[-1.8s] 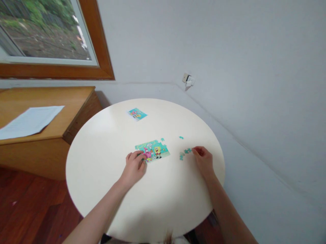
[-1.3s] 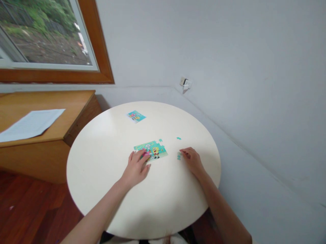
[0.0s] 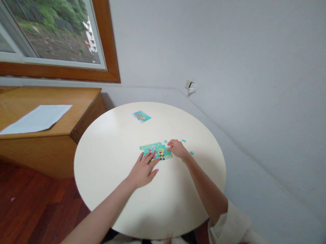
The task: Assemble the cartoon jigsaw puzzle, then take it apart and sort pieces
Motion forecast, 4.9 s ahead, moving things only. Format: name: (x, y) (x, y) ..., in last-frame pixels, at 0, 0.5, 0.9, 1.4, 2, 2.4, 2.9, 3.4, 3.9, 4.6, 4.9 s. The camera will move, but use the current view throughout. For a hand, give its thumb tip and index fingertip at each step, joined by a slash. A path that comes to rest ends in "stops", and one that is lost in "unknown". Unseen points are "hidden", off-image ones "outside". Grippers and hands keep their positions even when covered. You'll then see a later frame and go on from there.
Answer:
teal puzzle piece: (168, 148) (169, 146) (179, 146) stops
teal puzzle piece: (191, 153) (191, 153) (191, 153) (191, 153) (192, 153) (192, 153) (177, 148) (168, 150) stops
right hand: (168, 150)/(167, 146) (170, 146)/(169, 147) (188, 142)/(186, 142) (193, 153)/(191, 152) (192, 155)/(190, 152) (193, 155)/(190, 153) (178, 149)/(177, 148) (169, 150)/(168, 150) (169, 150)/(167, 151) (173, 146)/(171, 147) (187, 154)/(186, 154)

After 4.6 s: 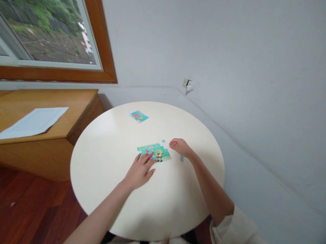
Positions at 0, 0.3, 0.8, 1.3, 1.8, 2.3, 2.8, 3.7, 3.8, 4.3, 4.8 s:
teal puzzle piece: (183, 155) (183, 155) (182, 157) (183, 158) (181, 158) (179, 156) (163, 145) stops
right hand: (171, 146)/(169, 147) (186, 153)/(185, 153) (181, 161)/(181, 159) (182, 162)/(181, 160) (182, 162)/(180, 162) (179, 158)/(177, 156) (162, 148)/(161, 147) stops

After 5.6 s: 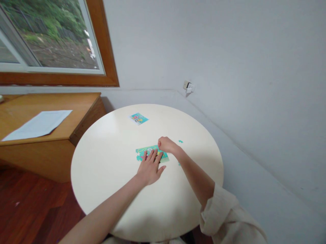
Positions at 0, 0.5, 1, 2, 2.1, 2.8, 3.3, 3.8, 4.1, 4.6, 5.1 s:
teal puzzle piece: (159, 146) (164, 145) (164, 147) (169, 148) stops
left hand: (165, 166)/(162, 154) (165, 166)/(161, 154) (164, 167)/(163, 155) (159, 164)/(161, 159) (158, 165)/(161, 159) (158, 165)/(161, 160) (158, 165)/(161, 160) (160, 166)/(162, 161) (163, 167)/(162, 157) (160, 166)/(161, 158) (159, 166)/(161, 158)
right hand: (161, 149)/(158, 149) (162, 146)/(161, 146) (164, 147)/(164, 147) (179, 150)/(178, 150) (183, 154)/(181, 155) (191, 156)/(187, 156) (182, 165)/(180, 162) (184, 164)/(179, 162) (179, 143)/(178, 145) (184, 144)/(181, 143) (180, 150)/(180, 149)

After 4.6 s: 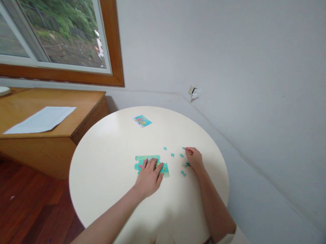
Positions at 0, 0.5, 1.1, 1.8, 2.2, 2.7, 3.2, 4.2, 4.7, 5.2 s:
teal puzzle piece: (181, 155) (182, 157) (162, 156) (162, 160) (161, 161) (161, 161) (161, 161) hidden hidden hidden
teal puzzle piece: (184, 148) (184, 148) (184, 148) (184, 148) (184, 148) (184, 148) (184, 148) (166, 157) (164, 160) (164, 160)
right hand: (187, 151)/(184, 150) (182, 157)/(182, 156) (162, 157)/(162, 157) (162, 160)/(161, 161) (166, 154)/(166, 154) (184, 147)/(184, 148) (184, 149)/(183, 148) (165, 156)/(165, 156) (162, 159)/(163, 159) (164, 160)/(163, 158)

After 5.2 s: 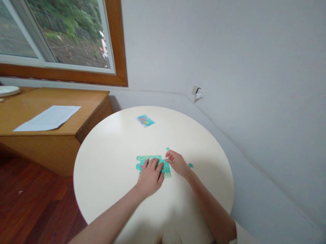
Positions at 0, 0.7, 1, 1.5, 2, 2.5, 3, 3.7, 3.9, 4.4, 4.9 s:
teal puzzle piece: (187, 166) (187, 166) (187, 166) (187, 166) (187, 166) (187, 166) (188, 165) (186, 166) (181, 167) (173, 171) (159, 175)
left hand: (163, 173)/(164, 165) (163, 173)/(164, 165) (163, 173)/(164, 165) (163, 173)/(164, 165) (162, 173)/(163, 165) (162, 173)/(164, 165) (162, 173)/(164, 165) (158, 168)/(163, 167) (161, 169)/(165, 169) (171, 174)/(172, 173) (158, 174)/(162, 173)
right hand: (167, 160)/(166, 159) (174, 147)/(173, 147) (170, 150)/(169, 147) (170, 151)/(169, 149) (174, 156)/(174, 155) (190, 166)/(189, 165) (190, 167)/(188, 166) (187, 167)/(185, 166) (184, 168)/(182, 167) (176, 171)/(175, 170) (162, 172)/(162, 172)

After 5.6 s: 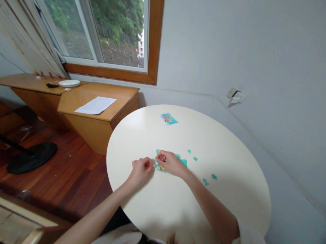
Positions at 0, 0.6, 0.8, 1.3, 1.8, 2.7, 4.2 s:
teal puzzle piece: (154, 163) (156, 163) (156, 162) (156, 163) (154, 162) (155, 165) (162, 169)
teal puzzle piece: (214, 177) (214, 177) (214, 177) (214, 177) (214, 177) (214, 177) (170, 169)
left hand: (150, 165)/(153, 168) (154, 166)/(156, 167) (154, 166)/(156, 168) (153, 166)/(156, 169) (151, 161)/(154, 163) (153, 163)/(154, 165) (161, 168)/(163, 166)
right hand: (159, 161)/(157, 161) (164, 165)/(163, 167) (164, 164)/(162, 167) (166, 164)/(164, 167) (171, 163)/(168, 165) (217, 184)/(213, 185) (171, 171)/(171, 167)

